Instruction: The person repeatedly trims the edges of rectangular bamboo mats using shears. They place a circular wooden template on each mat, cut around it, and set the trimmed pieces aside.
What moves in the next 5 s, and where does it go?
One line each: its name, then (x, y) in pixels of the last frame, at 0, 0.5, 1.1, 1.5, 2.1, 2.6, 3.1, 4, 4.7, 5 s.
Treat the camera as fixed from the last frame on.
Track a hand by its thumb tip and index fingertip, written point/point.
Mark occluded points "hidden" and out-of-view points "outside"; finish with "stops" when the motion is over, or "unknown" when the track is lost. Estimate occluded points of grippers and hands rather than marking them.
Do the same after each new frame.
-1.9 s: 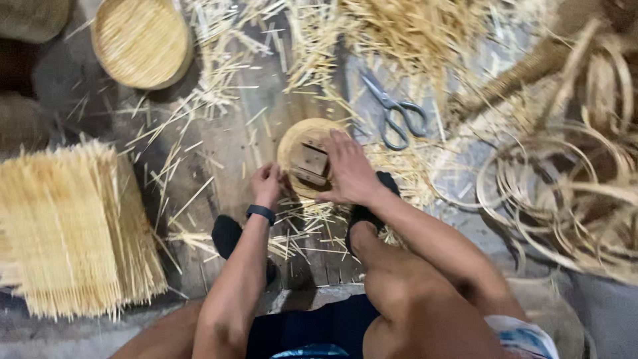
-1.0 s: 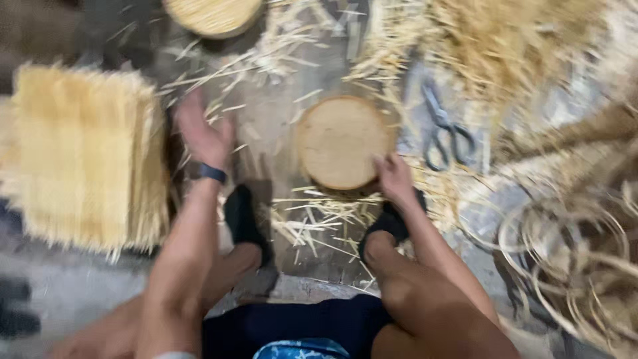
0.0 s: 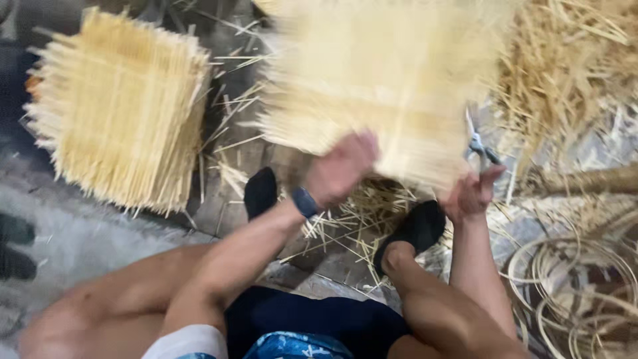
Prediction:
woven bamboo mat: (379, 85) (409, 138) (414, 134) (416, 130) (410, 149) stops
thin bamboo hoop: hidden hidden hidden hidden (562, 212) (458, 185) (423, 177) (406, 142) (405, 148) (398, 152)
left hand: (354, 157)/(372, 135) (369, 156)/(359, 118) (380, 170)/(412, 152) (375, 182)/(410, 154) (513, 139)/(521, 141) (384, 130)/(411, 140) (369, 127)/(373, 136) (360, 129)/(361, 116) (359, 134)/(359, 126) (356, 133)/(354, 127)
right hand: (460, 164)/(453, 156) (441, 165)/(448, 152) (452, 169)/(461, 155) (585, 254)/(600, 252) outside (572, 159)/(540, 177) (502, 165)/(496, 173) (454, 153)/(459, 149) (455, 160)/(460, 156) (450, 159)/(454, 156)

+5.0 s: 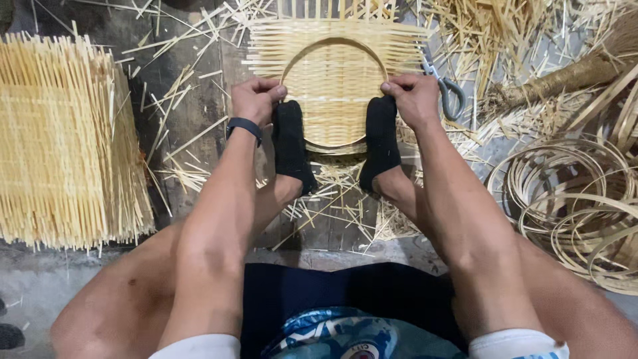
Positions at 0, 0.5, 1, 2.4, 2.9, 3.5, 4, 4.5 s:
round wooden template with handle: hidden hidden hidden (361, 43) (336, 100) (342, 92) (336, 99) (338, 97)
large metal shears: (440, 86) (440, 86) (440, 86) (440, 86) (418, 94) (467, 84) (418, 113) (400, 99)
woven bamboo mat: (336, 85) (353, 71) (343, 80) (378, 59) (347, 97) (350, 93) (342, 100) (341, 98)
thin bamboo hoop: (334, 94) (351, 84) (342, 85) (374, 61) (338, 99) (344, 94) (336, 99) (338, 97)
left hand: (284, 87)/(280, 82) (342, 22)/(343, 16) (342, 23)/(339, 27) (345, 75)/(359, 68) (337, 116)/(301, 66) (342, 125)/(346, 64) (341, 136)/(334, 66) (344, 128)/(332, 64)
right hand: (386, 84)/(388, 80) (325, 118)/(319, 81) (354, 29)/(352, 22) (509, 97)/(520, 105) (415, 131)/(436, 111) (429, 115)/(430, 119) (399, 125)/(415, 137) (394, 111)/(416, 105)

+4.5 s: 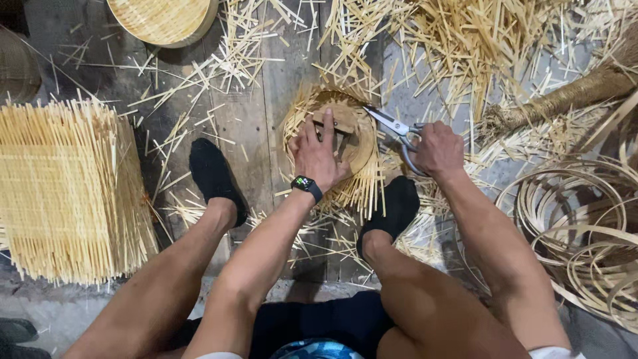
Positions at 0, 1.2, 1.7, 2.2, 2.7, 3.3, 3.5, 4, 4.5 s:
round wooden template with handle: (334, 138) (340, 139) (339, 147) (334, 144) (333, 145) (337, 141) (340, 143) (339, 150) (340, 158)
large metal shears: (402, 133) (399, 119) (387, 120) (398, 122) (398, 121) (400, 119) (391, 116) (390, 122) (455, 92)
woven bamboo mat: (334, 142) (336, 139) (333, 143) (332, 140) (333, 141) (337, 141) (340, 143) (339, 150) (342, 155)
thin bamboo hoop: (334, 138) (340, 139) (339, 147) (334, 144) (333, 145) (337, 141) (340, 143) (339, 150) (342, 155)
left hand: (344, 165)/(324, 108) (350, 171)/(349, 126) (338, 182)/(358, 143) (349, 161)/(313, 112) (330, 175)/(340, 116) (353, 170)/(326, 111) (348, 180)/(342, 117) (335, 189)/(360, 130) (340, 111)/(335, 107)
right hand: (399, 143)/(423, 135) (412, 135)/(431, 121) (400, 138)/(420, 123) (392, 137)/(411, 115) (405, 134)/(422, 119) (408, 132)/(431, 122) (409, 138)/(424, 115) (418, 130)/(420, 126) (395, 141)/(403, 133)

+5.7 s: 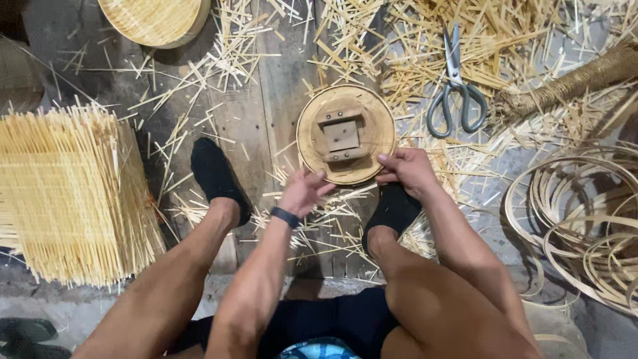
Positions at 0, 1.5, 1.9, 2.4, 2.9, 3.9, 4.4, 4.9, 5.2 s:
round wooden template with handle: (345, 135) (420, 137) (419, 136) (425, 142) (382, 126) (347, 102) hidden hidden hidden
woven bamboo mat: (345, 135) (312, 126) (273, 40) outside (173, 12) stops
thin bamboo hoop: (345, 135) (313, 126) (274, 40) outside (173, 9) stops
woven bamboo mat: (60, 194) (60, 194) (60, 194) (60, 194) (60, 194) (68, 206) (332, 117) (346, 117) (343, 112)
left hand: (315, 167)/(316, 164) (362, 152)/(342, 122) (271, 102)/(277, 81) (199, 53)/(199, 26) (288, 98)/(281, 94) (84, 186)/(84, 178) (316, 177)/(344, 157) (328, 169)/(350, 120) (329, 157)/(357, 122)
right hand: (382, 154)/(383, 162) (436, 146)/(433, 128) (434, 146)/(432, 129) (439, 147)/(437, 136) (408, 127)/(397, 116) (395, 141)/(387, 146) (422, 111)/(393, 116) (387, 129)/(392, 117) (398, 124)/(395, 127)

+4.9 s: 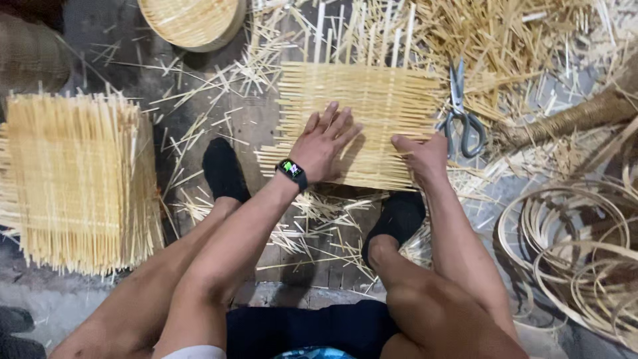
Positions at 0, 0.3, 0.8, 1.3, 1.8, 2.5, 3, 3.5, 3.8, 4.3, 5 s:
woven bamboo mat: (354, 125) (350, 121) (345, 114) (343, 115) (355, 115) (355, 115) (355, 115) (355, 115) (355, 115) (355, 115) (355, 105)
thin bamboo hoop: hidden hidden hidden hidden (393, 134) (364, 163) (348, 120) (347, 113) (349, 118) (350, 122) (351, 110)
left hand: (333, 173)/(358, 128) (335, 162)/(365, 130) (335, 169)/(362, 133) (331, 171)/(359, 132) (318, 73)/(336, 81) (300, 110)/(301, 129) (301, 119)/(300, 102) (301, 112)/(300, 101) (302, 115)/(297, 104) (302, 119)/(297, 110) (348, 55)/(350, 49)
right hand: (394, 138)/(398, 128) (402, 136)/(399, 138) (394, 140)/(391, 134) (602, 148)/(610, 144) (463, 145)/(477, 126) (431, 108)/(424, 132) (394, 123)/(400, 119) (396, 117)/(401, 113) (397, 122)/(403, 118) (398, 126)/(407, 121) (320, 160)/(327, 115)

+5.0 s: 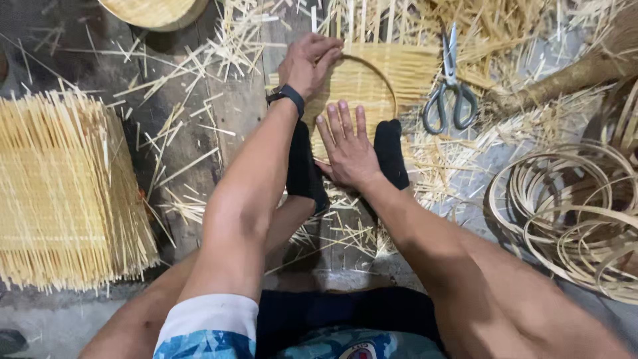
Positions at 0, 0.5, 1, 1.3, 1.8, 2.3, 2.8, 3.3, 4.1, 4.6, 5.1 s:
round wooden template with handle: hidden hidden hidden hidden (335, 146) (338, 121) (339, 129) (345, 134) (348, 128) (350, 134) (357, 146)
large metal shears: (450, 84) (450, 84) (450, 84) (450, 84) (436, 103) (429, 122) (416, 142) (401, 120) (402, 116) (396, 115) (383, 107)
woven bamboo mat: (349, 102) (345, 123) (342, 121) (347, 117) (337, 143) (337, 121) (339, 128) (343, 135) (344, 126) (344, 131) (351, 140)
thin bamboo hoop: (346, 108) (345, 122) (342, 120) (348, 118) (338, 148) (339, 122) (340, 129) (345, 134) (348, 128) (350, 134) (357, 146)
left hand: (339, 50)/(340, 42) (340, 59)/(337, 66) (337, 54)/(330, 64) (357, 97)/(345, 69) (313, 192)/(319, 186) (354, 152)/(338, 93) (356, 161)/(315, 105) (347, 162)/(347, 106) (364, 154)/(319, 110) (346, 166)/(336, 109) (337, 174)/(359, 116)
right hand: (317, 162)/(322, 115) (365, 65)/(363, 65) (378, 68)/(377, 89) (452, 66)/(440, 70) (438, 155)/(451, 146) (425, 151)/(433, 142) (414, 155)/(422, 154) (419, 130)/(430, 120) (417, 127)/(433, 115) (414, 122)/(432, 115) (414, 119)/(426, 108)

